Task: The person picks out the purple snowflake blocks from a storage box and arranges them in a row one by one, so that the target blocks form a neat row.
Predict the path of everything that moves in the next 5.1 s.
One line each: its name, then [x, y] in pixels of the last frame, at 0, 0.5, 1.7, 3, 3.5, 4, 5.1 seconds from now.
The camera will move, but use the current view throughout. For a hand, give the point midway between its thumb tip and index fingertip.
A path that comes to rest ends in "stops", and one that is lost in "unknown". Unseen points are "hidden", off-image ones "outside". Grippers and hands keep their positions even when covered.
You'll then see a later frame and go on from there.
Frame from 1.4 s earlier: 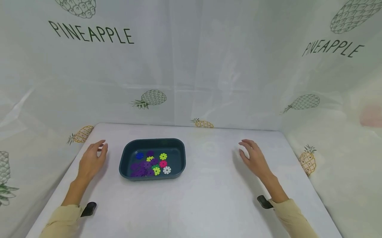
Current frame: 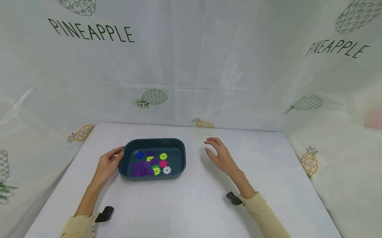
purple snowflake block: [155, 161] [155, 161] [155, 161] [155, 161] [164, 155] [175, 146] [195, 146]
right hand: [206, 148] [191, 150] [156, 156] [153, 161] [163, 154] [175, 146] [197, 145]

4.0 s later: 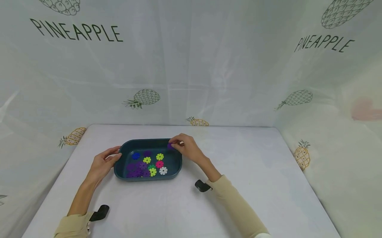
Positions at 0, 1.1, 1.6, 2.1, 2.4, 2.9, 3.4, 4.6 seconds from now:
purple snowflake block: [170, 145] [190, 145] stops
right hand: [170, 145] [192, 144] [194, 144] [190, 140] [182, 138] [164, 143] [148, 152] [141, 169]

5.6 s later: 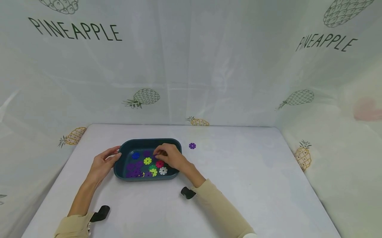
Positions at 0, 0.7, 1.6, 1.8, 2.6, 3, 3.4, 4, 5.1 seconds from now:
purple snowflake block: [155, 155] [172, 143] [196, 139] [200, 140] [201, 146] stops
right hand: [153, 157] [171, 143] [198, 138] [201, 140] [203, 145] [202, 145] [202, 140] [184, 138] [147, 162]

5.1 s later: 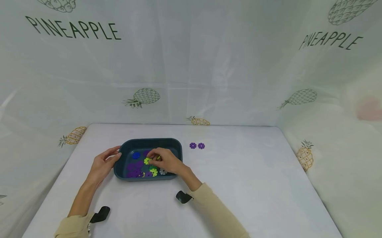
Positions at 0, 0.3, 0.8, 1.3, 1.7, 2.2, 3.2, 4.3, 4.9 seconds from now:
purple snowflake block: [149, 174] [149, 173] [148, 173] [156, 158] [165, 150] [178, 143] [207, 142] [209, 146] [209, 146]
right hand: [147, 162] [144, 174] [144, 176] [153, 161] [164, 152] [180, 142] [210, 142] stops

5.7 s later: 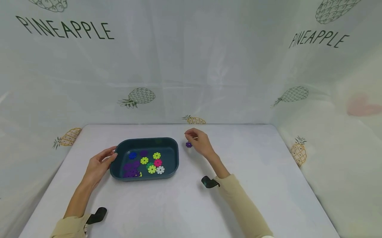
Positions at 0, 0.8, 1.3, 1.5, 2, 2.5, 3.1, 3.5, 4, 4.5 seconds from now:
purple snowflake block: [135, 165] [135, 165] [135, 165] [135, 165] [135, 166] [135, 166] [143, 156] [152, 149] [163, 140] [178, 135]
right hand: [186, 136] [156, 147] [136, 157] [132, 161] [130, 174] [132, 168] [141, 157] [151, 151] [164, 139] [178, 135]

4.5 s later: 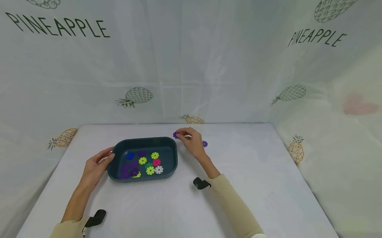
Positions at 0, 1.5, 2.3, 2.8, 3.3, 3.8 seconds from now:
purple snowflake block: [176, 135] [210, 141] [212, 143] stops
right hand: [176, 134] [213, 140] [215, 142] [206, 138] [188, 134] [169, 136]

